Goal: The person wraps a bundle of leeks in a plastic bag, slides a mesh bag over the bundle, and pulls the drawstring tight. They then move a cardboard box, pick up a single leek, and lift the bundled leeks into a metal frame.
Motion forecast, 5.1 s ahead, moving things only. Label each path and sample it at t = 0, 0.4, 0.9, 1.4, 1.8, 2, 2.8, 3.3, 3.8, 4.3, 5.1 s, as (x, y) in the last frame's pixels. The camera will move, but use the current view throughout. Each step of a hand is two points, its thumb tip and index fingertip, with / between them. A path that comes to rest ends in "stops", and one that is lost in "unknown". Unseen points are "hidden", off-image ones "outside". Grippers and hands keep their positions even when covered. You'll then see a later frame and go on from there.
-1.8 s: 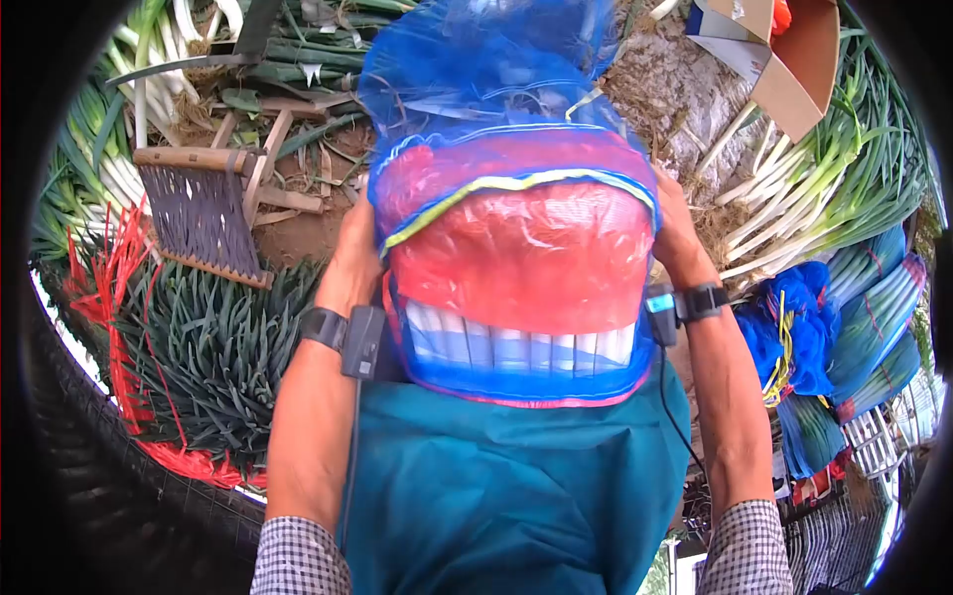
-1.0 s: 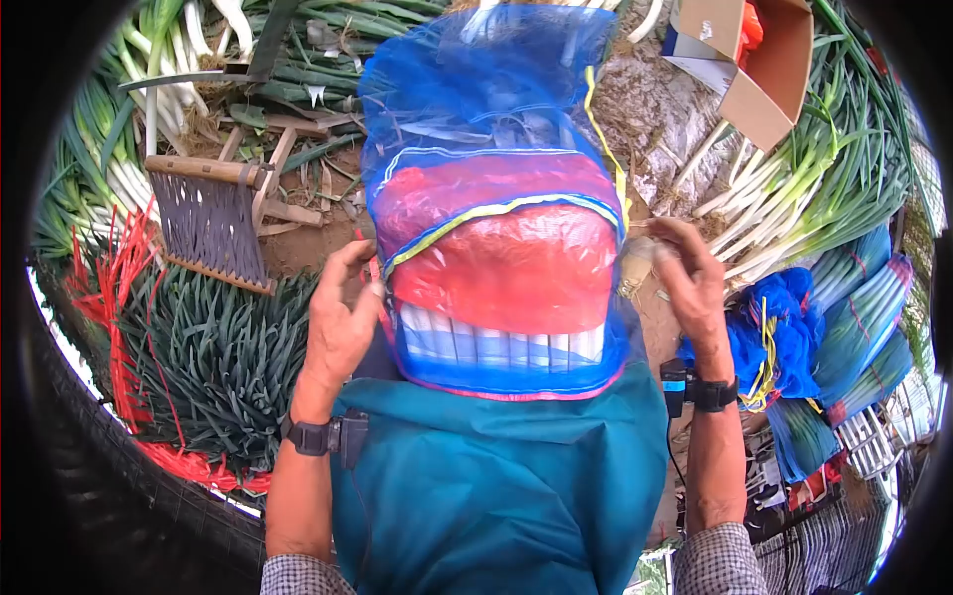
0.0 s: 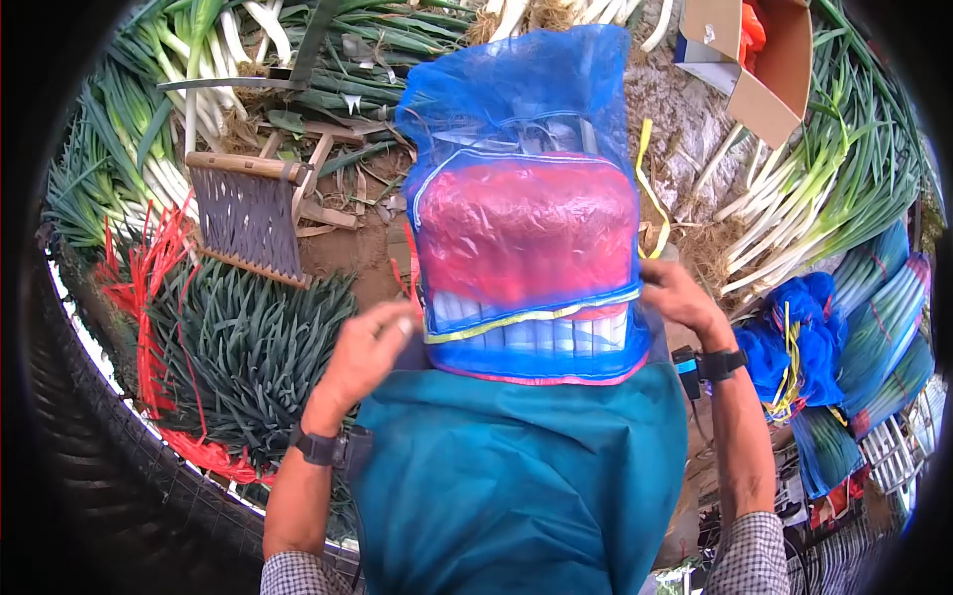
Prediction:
blue mesh bag with yellow drawstring: (521, 178) (520, 174) (522, 183) (528, 177) (539, 203) (535, 198) (540, 196) (525, 196) (532, 209) (534, 240) (528, 248)
left hand: (406, 326)/(412, 306) (435, 200)/(452, 204) (432, 253)/(442, 248) (445, 325)/(446, 304) (432, 355)/(433, 349) (419, 372)/(425, 340) (417, 306)/(434, 297) (412, 314)/(418, 293) (406, 325)/(418, 295) (418, 367)/(423, 319) (421, 340)/(430, 326)
right hand: (638, 290)/(620, 272) (603, 210)/(596, 206) (600, 211)/(598, 211) (640, 271)/(633, 238) (649, 332)/(635, 311) (645, 304)/(629, 273) (645, 266)/(637, 249) (646, 310)/(633, 287) (644, 330)/(633, 304) (646, 358)/(638, 339) (649, 315)/(643, 301)

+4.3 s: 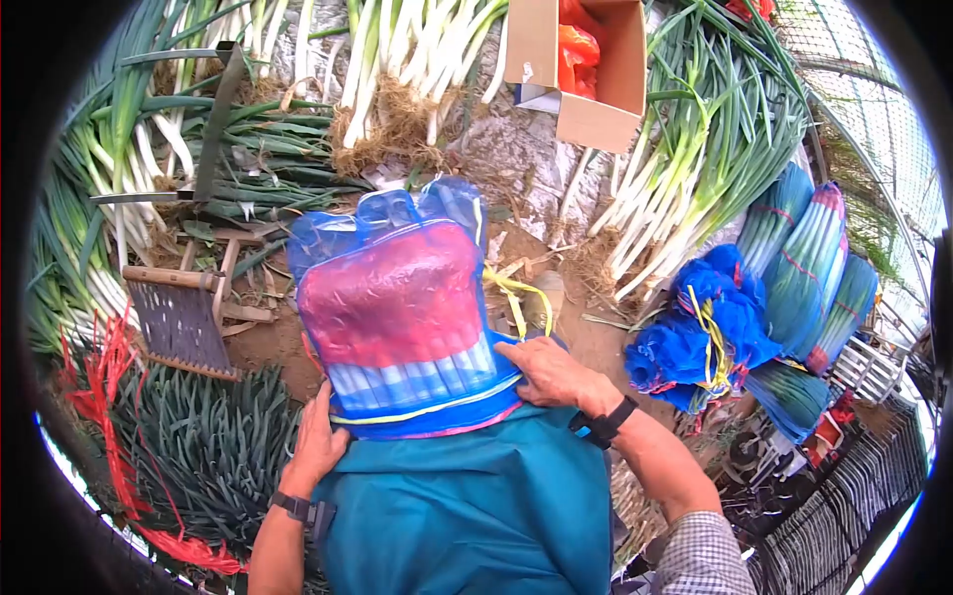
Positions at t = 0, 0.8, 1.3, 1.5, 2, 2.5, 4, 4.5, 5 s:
blue mesh bag with yellow drawstring: (399, 305) (394, 312) (400, 321) (403, 319) (400, 326) (393, 308) (407, 302) (416, 301) (408, 304)
leek bundle wrapped in red plastic: (399, 320) (399, 320) (399, 320) (402, 326) (400, 328) (393, 310) (415, 283) (425, 286) (412, 296)
left hand: (335, 429)/(329, 389) (330, 406)/(334, 393) (339, 429)/(345, 410) (318, 365)/(335, 376) (347, 398)/(351, 392) (432, 383)/(404, 337) (425, 381)/(397, 336) (423, 378)/(397, 335) unknown
right hand: (524, 380)/(511, 366) (515, 342)/(505, 332) (530, 381)/(513, 367) (549, 305)/(542, 310) (488, 322)/(498, 330) (501, 157)/(516, 143) (474, 177)/(466, 161) (494, 272)/(496, 271) (515, 291)/(514, 288)

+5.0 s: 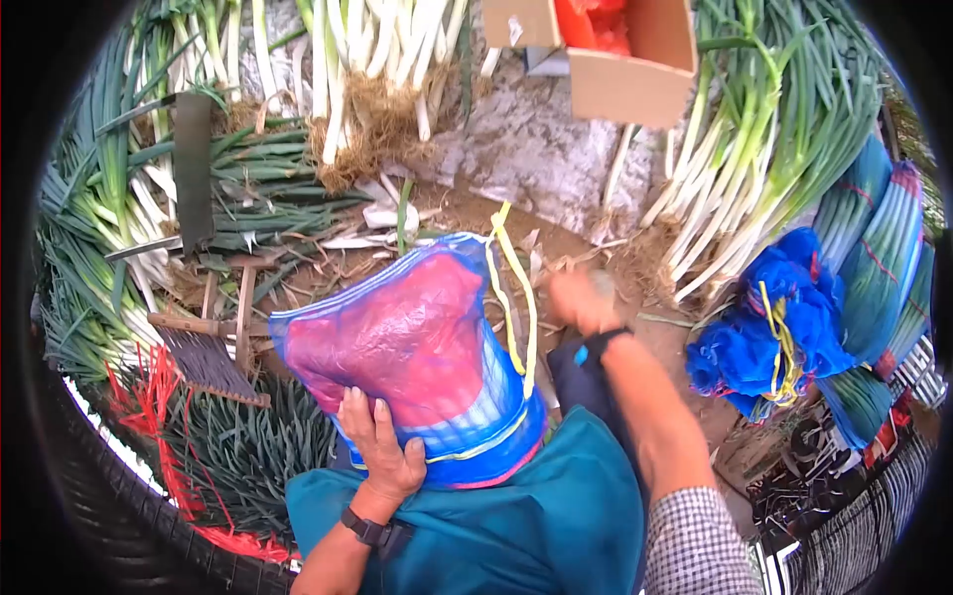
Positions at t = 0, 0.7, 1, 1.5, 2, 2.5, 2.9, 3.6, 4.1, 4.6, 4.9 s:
blue mesh bag with yellow drawstring: (398, 361) (379, 372) (381, 362) (351, 323) (339, 324) (345, 317) (345, 324) (344, 332) (342, 333) (340, 330) (357, 334)
leek bundle wrapped in red plastic: (388, 366) (367, 381) (367, 368) (328, 315) (330, 323) (329, 313) (326, 320) (328, 333) (321, 334) (319, 329) (334, 332)
open cardboard box with red bags: (596, 45) (596, 45) (596, 45) (596, 45) (596, 45) (596, 45) (596, 45) outside outside outside outside
loose bunch of leeks with roots: (380, 52) (380, 52) (380, 52) (394, 29) (302, 41) (323, 38) stops
single leek with long white stem: (491, 59) (491, 59) (491, 59) (491, 59) (491, 59) outside outside outside stops
right hand: (552, 300)/(552, 294) (527, 258)/(521, 258) (425, 88)/(421, 108) (425, 24)/(464, 34) (266, 30)/(281, 43) (478, 66)/(500, 66) (276, 75)/(297, 82) (595, 18)/(564, 44) outside outside (595, 242)/(593, 248)

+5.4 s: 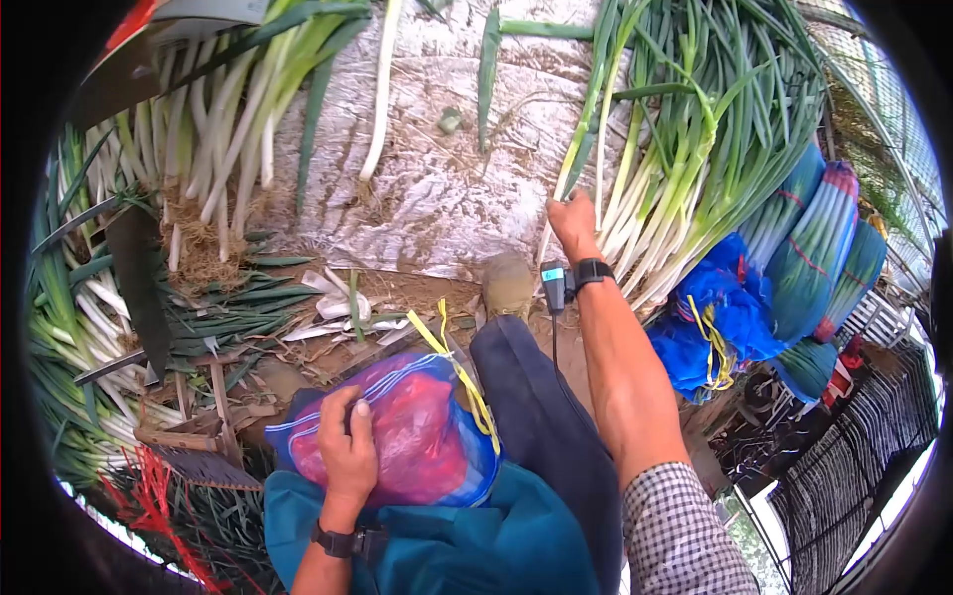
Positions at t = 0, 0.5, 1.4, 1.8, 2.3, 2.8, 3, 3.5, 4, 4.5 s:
blue mesh bag with yellow drawstring: (395, 428) (402, 432) (393, 435) (398, 434) (396, 430) (376, 433) stops
leek bundle wrapped in red plastic: (395, 431) (402, 434) (394, 439) (399, 438) (396, 434) (378, 442) stops
pair of thin leeks: (588, 112) (619, 105) (741, 263) (715, 264) hidden hidden hidden hidden hidden hidden
single leek: hidden (626, 157) (626, 157) (626, 157) (628, 140) (498, 171) (228, 256) (174, 480) hidden hidden
left hand: (360, 407)/(357, 394) (363, 399)/(372, 400) (363, 402)/(367, 401) (365, 404)/(368, 402) (359, 418)/(368, 414) (367, 467)/(365, 402) (314, 535)/(299, 500) (254, 585)/(229, 564) (67, 413)/(53, 381) outside/(417, 582)
right hand: (551, 201)/(566, 200) (616, 193)/(627, 187) (684, 360)/(685, 357) (682, 319)/(689, 317) (586, 207)/(599, 210) (455, 328)/(438, 309) (269, 398)/(267, 349) unknown

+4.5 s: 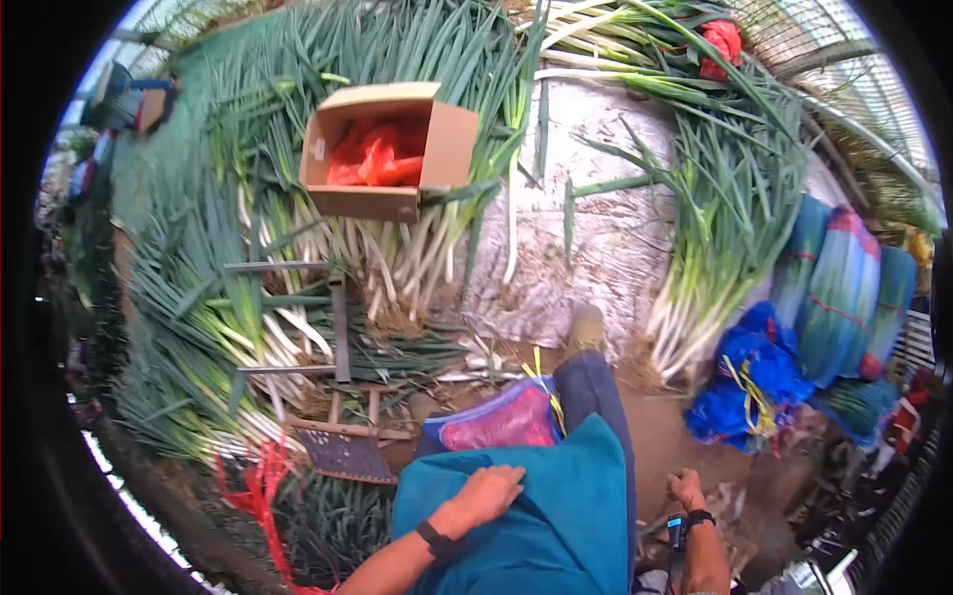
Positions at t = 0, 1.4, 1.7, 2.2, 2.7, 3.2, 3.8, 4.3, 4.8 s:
single leek with long white stem: (514, 186) (512, 186) (498, 168) (448, 133) (290, 188) hidden hidden hidden hidden
left hand: (518, 492)/(517, 479) (489, 336)/(487, 315) (467, 280)/(450, 270) (405, 245)/(401, 247) (276, 304)/(267, 280) (525, 294)/(507, 283) (525, 157)/(515, 159) (520, 61)/(502, 67) (693, 59)/(682, 55)
right hand: (669, 476)/(668, 480) (505, 263)/(513, 267) (478, 285)/(473, 289) (507, 219)/(489, 226) (532, 263)/(524, 269) (678, 306)/(669, 311) (675, 357)/(666, 359) (656, 360)/(645, 359) (615, 313)/(601, 316)

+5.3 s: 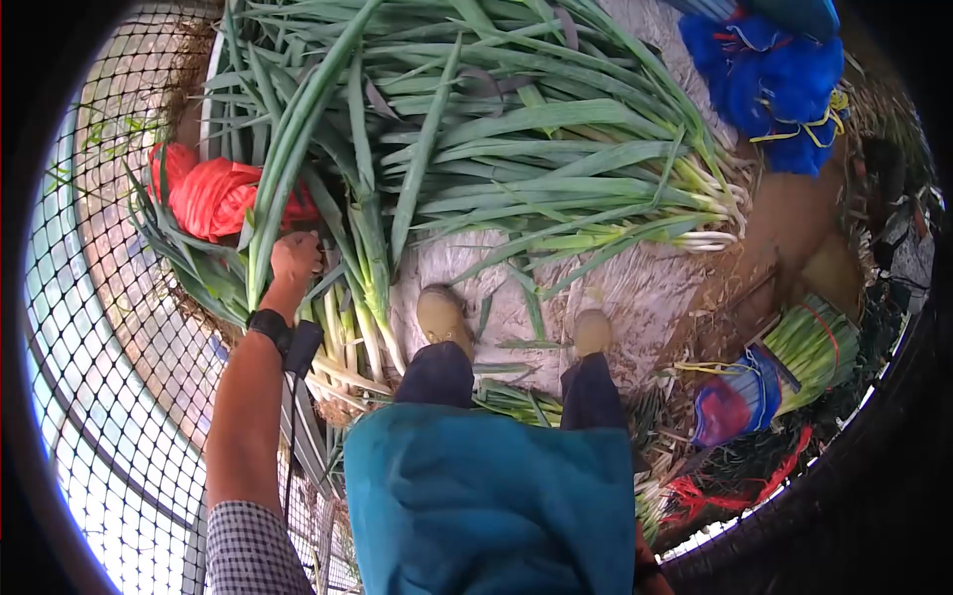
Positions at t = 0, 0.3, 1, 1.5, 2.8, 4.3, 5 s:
single leek with curved stem: (283, 171) (291, 157) (229, 148) (234, 113) hidden hidden hidden
left hand: (314, 230)/(320, 240) (274, 273)/(260, 260) (179, 229)/(155, 225) (373, 412)/(366, 399) (586, 502)/(568, 491) (749, 432)/(737, 434) (774, 441)/(771, 441)
right hand: (617, 525)/(615, 523) (612, 520)/(612, 512) (590, 526)/(590, 515) (625, 508)/(622, 500) (731, 460)/(721, 462) (835, 306)/(833, 307) (887, 244)/(885, 250)

